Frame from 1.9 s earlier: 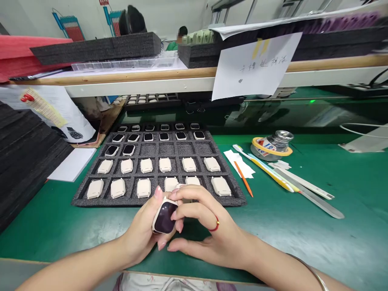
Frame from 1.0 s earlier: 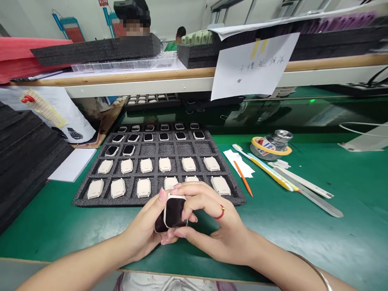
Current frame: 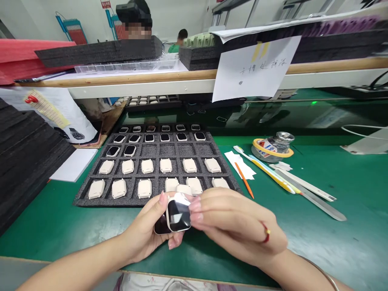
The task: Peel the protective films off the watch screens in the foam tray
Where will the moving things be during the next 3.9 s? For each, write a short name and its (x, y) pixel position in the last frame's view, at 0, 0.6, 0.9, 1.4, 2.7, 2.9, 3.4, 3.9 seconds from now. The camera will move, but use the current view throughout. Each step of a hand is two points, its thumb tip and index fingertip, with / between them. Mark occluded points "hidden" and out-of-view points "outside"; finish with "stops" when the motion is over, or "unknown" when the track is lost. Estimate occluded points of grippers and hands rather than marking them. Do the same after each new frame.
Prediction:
cream smartwatch body: (178, 214) (178, 213) (181, 224) (181, 219) (186, 190) stops
cream smartwatch body: (161, 225) (161, 224) (163, 212) (163, 228) (181, 219) (178, 218) stops
clear protective film: hidden hidden hidden hidden (181, 219) (207, 192) (194, 193) (179, 214)
left hand: (170, 190)/(189, 210) (169, 191)/(187, 204) (178, 209)/(182, 214) (169, 194)/(186, 209) (173, 191)/(192, 206) (170, 190)/(195, 208) (169, 189)/(192, 207) (172, 188)/(189, 202)
right hand: (199, 218)/(193, 220) (194, 232)/(179, 228) (173, 254)/(171, 202) (179, 236)/(174, 198) (188, 218)/(191, 223) (216, 182)/(218, 192) (205, 202)/(205, 206) (197, 238)/(179, 238)

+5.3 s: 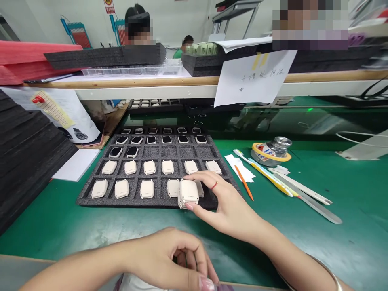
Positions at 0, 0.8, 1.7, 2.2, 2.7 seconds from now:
cream smartwatch body: (189, 193) (173, 161) (203, 143) (161, 144) (149, 154)
left hand: (226, 290)/(199, 283) outside/(208, 289) (182, 276)/(201, 278) (182, 272)/(199, 272) (181, 274)/(200, 274)
right hand: (190, 200)/(185, 178) (174, 172)/(169, 161) (197, 145)/(199, 142) (153, 149)/(156, 141) (164, 147)/(166, 143)

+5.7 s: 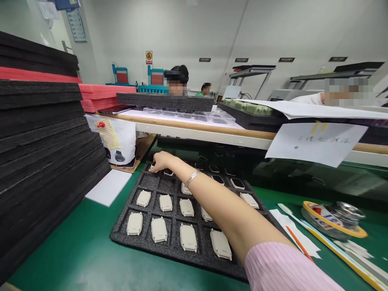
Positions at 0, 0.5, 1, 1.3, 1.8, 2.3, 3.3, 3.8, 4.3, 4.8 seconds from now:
stack of cream smartwatch bodies: (153, 168) (168, 170) (175, 172) (238, 243) (268, 285) outside outside outside outside outside
right hand: (152, 167)/(153, 163) (164, 170)/(166, 167) (169, 180)/(171, 169) (220, 257)/(222, 215) outside/(256, 239) outside/(260, 240) (300, 264)/(240, 227) outside/(250, 228) outside/(271, 239) outside/(260, 243)

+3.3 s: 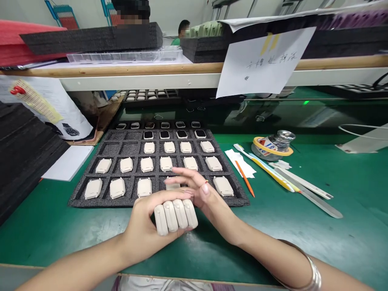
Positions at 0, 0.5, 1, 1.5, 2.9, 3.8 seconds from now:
stack of cream smartwatch bodies: (176, 216) (182, 214) (183, 213) (184, 214) (178, 217) (177, 221)
left hand: (190, 223)/(192, 198) (197, 240)/(185, 179) (201, 237)/(190, 206) (182, 217)/(189, 203) (198, 229)/(186, 200) (191, 228)/(190, 202)
right hand: (200, 186)/(173, 171) (167, 241)/(175, 169) (171, 233)/(178, 173) (172, 230)/(172, 178) (170, 230)/(167, 185) (191, 195)/(167, 179)

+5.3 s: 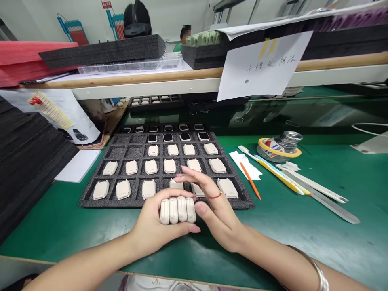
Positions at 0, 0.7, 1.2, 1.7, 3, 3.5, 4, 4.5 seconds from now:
stack of cream smartwatch bodies: (178, 210) (174, 209) (169, 204) (170, 208) (172, 211) (170, 208) (165, 214) (172, 208)
cream smartwatch body: hidden hidden hidden (181, 204) (180, 210) (179, 207) (181, 203) (189, 187)
left hand: (200, 228)/(191, 199) (199, 229)/(188, 200) (187, 215)/(187, 196) (172, 203)/(186, 195) (168, 196)/(187, 197) (175, 199)/(182, 193) (168, 190)/(187, 196) (184, 203)/(183, 195)
right hand: (193, 205)/(182, 169) (188, 185)/(174, 184) (183, 186)/(174, 183) (179, 215)/(188, 213) (204, 217)/(191, 217) (178, 232)/(174, 201) (178, 225)/(178, 185) (189, 197)/(182, 173)

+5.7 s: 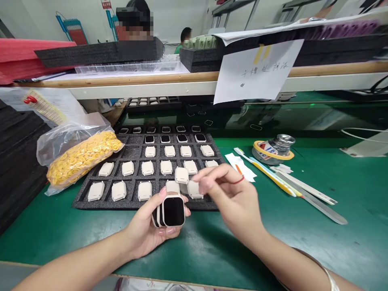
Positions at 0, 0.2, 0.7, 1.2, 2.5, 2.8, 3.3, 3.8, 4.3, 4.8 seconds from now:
stack of cream smartwatch bodies: (169, 212) (169, 212) (165, 212) (166, 210) (169, 211) (170, 207) (171, 211) (167, 204) (164, 205) (164, 205)
cream smartwatch body: (173, 211) (173, 211) (172, 210) (174, 209) (182, 173) stops
clear protective film: (194, 186) (192, 166) (171, 208) hidden hidden hidden hidden hidden hidden hidden
clear protective film: hidden hidden hidden hidden hidden (173, 206) (199, 157) (170, 202) hidden hidden
white cleaning cloth: (241, 167) (241, 167) (241, 167) (241, 167) (241, 167) (241, 167) (241, 167) (241, 167) (237, 162) (303, 132)
left hand: (169, 187)/(184, 202) (169, 186)/(184, 202) (165, 186)/(181, 199) (167, 188)/(180, 204) (170, 185)/(184, 201) (167, 183)/(179, 201) (168, 185)/(187, 201) (163, 182)/(179, 196) (178, 200)/(180, 193) (178, 200)/(180, 195)
right hand: (200, 178)/(205, 188) (211, 171)/(215, 168) (192, 226)/(174, 223) (170, 233)/(166, 205) (179, 205)/(181, 178) (175, 215)/(179, 216) (211, 172)/(216, 165) (178, 236)/(168, 226) (228, 153)/(231, 153) (299, 121)/(302, 125)

